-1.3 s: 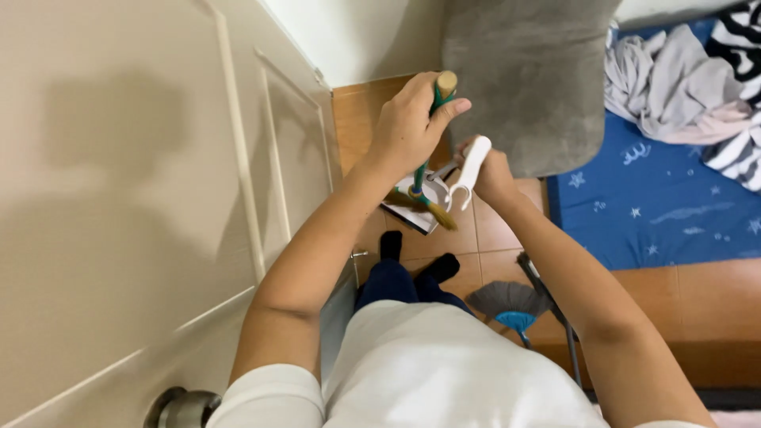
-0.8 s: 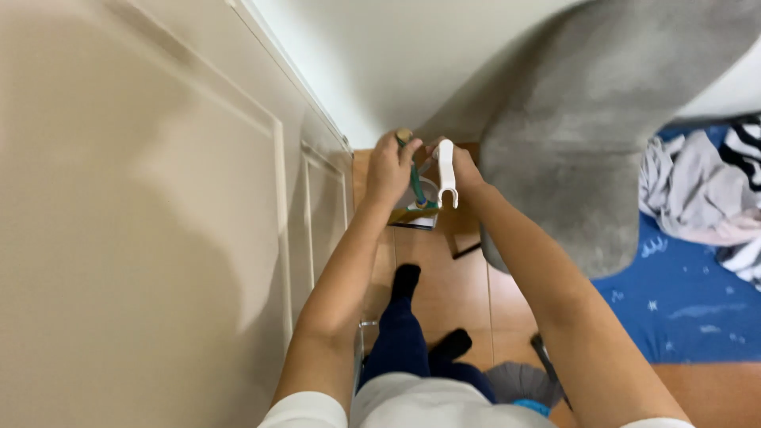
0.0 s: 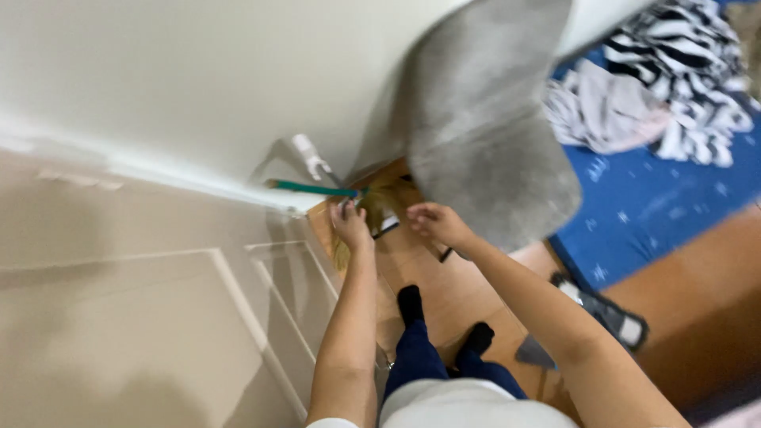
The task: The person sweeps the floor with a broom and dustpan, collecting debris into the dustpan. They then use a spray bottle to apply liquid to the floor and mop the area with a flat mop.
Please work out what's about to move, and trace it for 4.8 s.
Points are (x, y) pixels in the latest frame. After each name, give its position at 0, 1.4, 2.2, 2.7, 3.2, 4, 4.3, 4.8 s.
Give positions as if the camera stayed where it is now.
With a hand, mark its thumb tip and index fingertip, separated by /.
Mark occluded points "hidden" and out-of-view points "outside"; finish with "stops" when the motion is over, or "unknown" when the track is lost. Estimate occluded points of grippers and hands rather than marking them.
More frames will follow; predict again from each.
gray and blue broom: (537, 352) outside outside outside outside outside outside outside
gray flat mop: (601, 311) (601, 311) outside outside outside outside outside outside
left hand: (348, 202)/(335, 199) outside outside outside outside outside outside outside
right hand: (419, 219)/(410, 212) outside outside outside outside outside outside outside

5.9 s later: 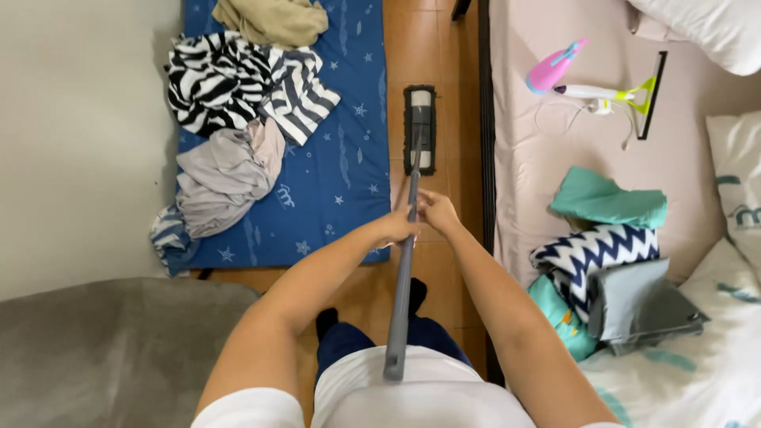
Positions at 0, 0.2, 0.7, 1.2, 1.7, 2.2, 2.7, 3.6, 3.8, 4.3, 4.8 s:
gray flat mop: (419, 137) (430, 114) (458, 84) (450, 16) outside outside outside outside outside outside outside
pink spray bottle: (552, 70) (552, 70) (552, 70) (577, 55) (578, 12) (575, 22) outside outside outside outside outside
left hand: (419, 226)/(424, 208) (414, 215)/(407, 187) (428, 161)/(422, 154) (414, 91)/(409, 86) (431, 32)/(424, 41) (426, 20)/(418, 19) (415, 6)/(407, 5) outside outside outside outside
right hand: (419, 202)/(415, 188) (417, 192)/(412, 190) (463, 152)/(456, 148) (584, 35)/(612, 31) outside outside outside outside outside outside outside

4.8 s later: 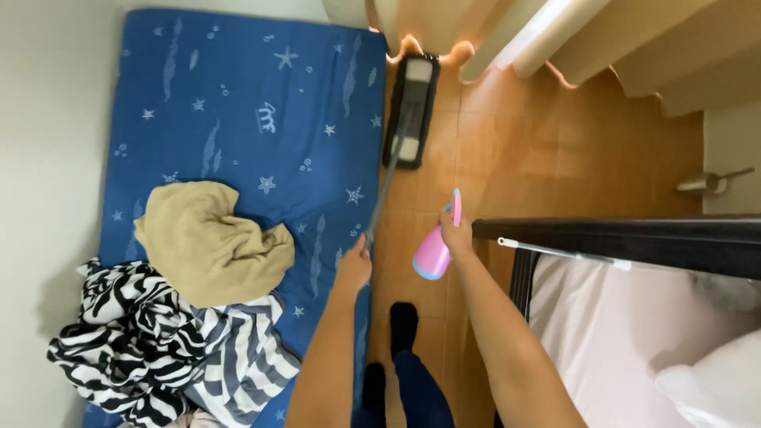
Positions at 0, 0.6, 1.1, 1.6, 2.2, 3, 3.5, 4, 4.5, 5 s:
gray flat mop: (409, 117) (426, 84) (448, 111) (480, 47) (473, 104) (521, 57) (520, 112) (562, 34) (553, 94) (507, 83)
pink spray bottle: (436, 247) (442, 215) (422, 198) (422, 193) (413, 197) (411, 170) (405, 145) (396, 106) (386, 89) (379, 81)
left hand: (366, 251)/(363, 234) (349, 233)/(347, 215) (291, 212)/(305, 195) (357, 135)/(363, 122) (298, 153)/(308, 142) (345, 75)/(358, 66) (369, 79)/(383, 77) (422, 20)/(433, 23) (447, 45)/(459, 48) outside
right hand: (442, 206)/(442, 210) (458, 181)/(456, 188) (449, 173)/(458, 178) (447, 165)/(454, 163) (454, 179)/(454, 187) (453, 163)/(450, 167) (441, 142)/(444, 151) (429, 115)/(435, 122) (420, 105)/(425, 114) (408, 99)/(412, 111)

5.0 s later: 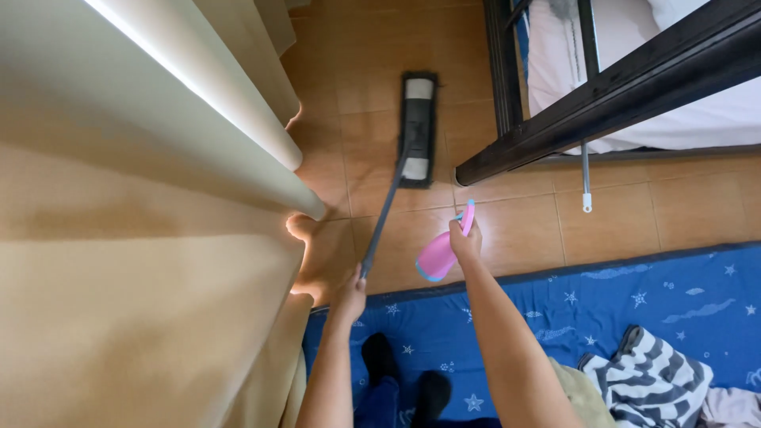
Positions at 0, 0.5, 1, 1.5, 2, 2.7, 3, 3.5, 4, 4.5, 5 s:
gray flat mop: (415, 133) (429, 189) (436, 223) (491, 234) (519, 188) (513, 180) (547, 176) (532, 194) (634, 187) (641, 187) (704, 175)
pink spray bottle: (442, 252) (438, 288) (450, 296) (468, 302) (472, 304) (492, 296) (508, 294) (517, 287) (557, 274) (590, 267) (607, 256)
left hand: (365, 280)/(361, 264) (375, 354)/(369, 332) outside/(347, 405) (392, 420)/(389, 389) (452, 316)/(445, 295) (439, 303)/(433, 284) (476, 277)/(468, 260) (416, 323)/(415, 303) (522, 276)/(519, 259) (513, 265)/(510, 245) (585, 239)/(582, 222)
right hand: (454, 222)/(459, 215) (454, 258)/(458, 253) (473, 276)/(486, 270) (490, 284)/(503, 280) (493, 285)/(504, 281) (515, 280)/(525, 276) (533, 279)/(543, 275) (544, 273)/(553, 269) (586, 265)/(593, 264) (621, 253)/(622, 252) (641, 245)/(639, 244)

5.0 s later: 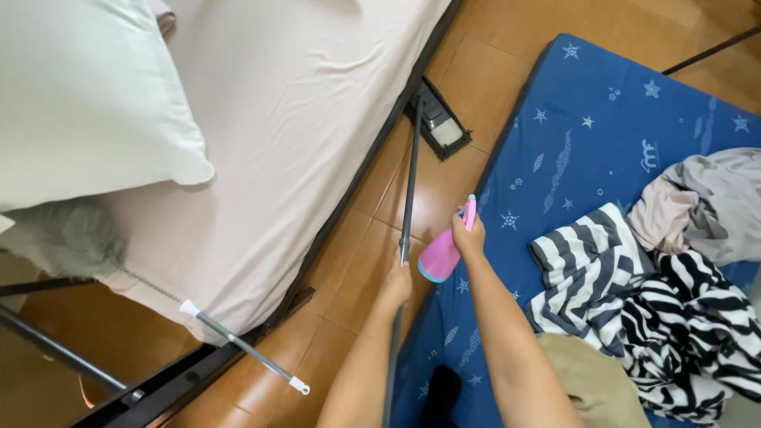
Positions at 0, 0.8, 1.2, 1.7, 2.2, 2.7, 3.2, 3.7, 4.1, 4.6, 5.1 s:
gray flat mop: (430, 119) (442, 95) (441, 96) (477, 37) (494, 51) (520, 3) outside outside outside outside outside
pink spray bottle: (445, 251) (452, 196) (464, 173) (473, 168) (484, 155) (499, 131) (511, 121) (531, 72) (538, 22) (557, 3) outside
left hand: (406, 268)/(397, 248) (393, 249)/(388, 231) (388, 249)/(382, 232) (420, 175)/(419, 161) (423, 205)/(418, 187) (458, 140)/(453, 126) (443, 113)/(438, 102) (502, 82)/(500, 71) (473, 18)/(468, 13) (478, 21)/(477, 10) outside
right hand: (456, 216)/(458, 210) (469, 155)/(467, 160) (477, 143)/(486, 136) (486, 140)/(495, 132) (501, 123)/(511, 122) (519, 96)/(529, 98) (535, 87)/(544, 89) (552, 39)/(569, 42) outside outside outside

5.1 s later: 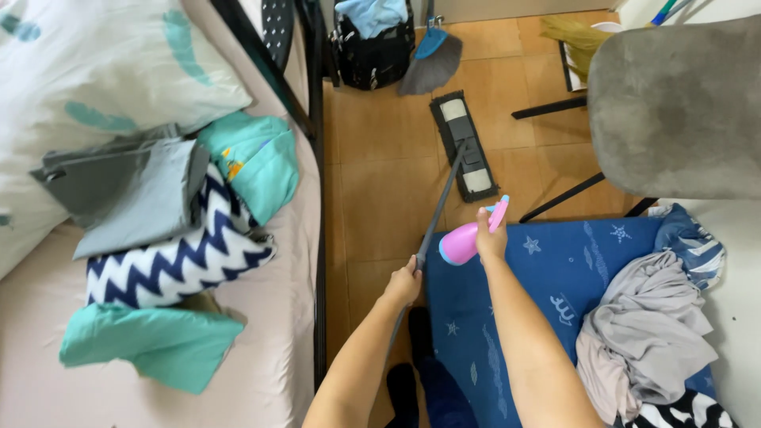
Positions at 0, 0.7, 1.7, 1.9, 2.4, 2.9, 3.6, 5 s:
gray flat mop: (464, 147) (537, 23) (545, 51) (519, 29) (501, 72) (541, 63) (591, 56) (425, 67)
pink spray bottle: (466, 239) (518, 148) (514, 144) (503, 144) (498, 157) (509, 157) (506, 160) (427, 167)
left hand: (420, 271)/(413, 254) (462, 148)/(459, 129) (464, 167)/(464, 150) (461, 151)/(457, 136) (435, 190)/(428, 178) (462, 174)/(460, 155) (485, 148)/(491, 131) (433, 125)/(438, 123)
right hand: (480, 210)/(496, 202) (545, 122)/(540, 127) (538, 118)/(540, 121) (529, 120)/(523, 128) (520, 131)/(531, 131) (536, 135)/(541, 139) (529, 140)/(532, 145) (408, 119)/(416, 110)

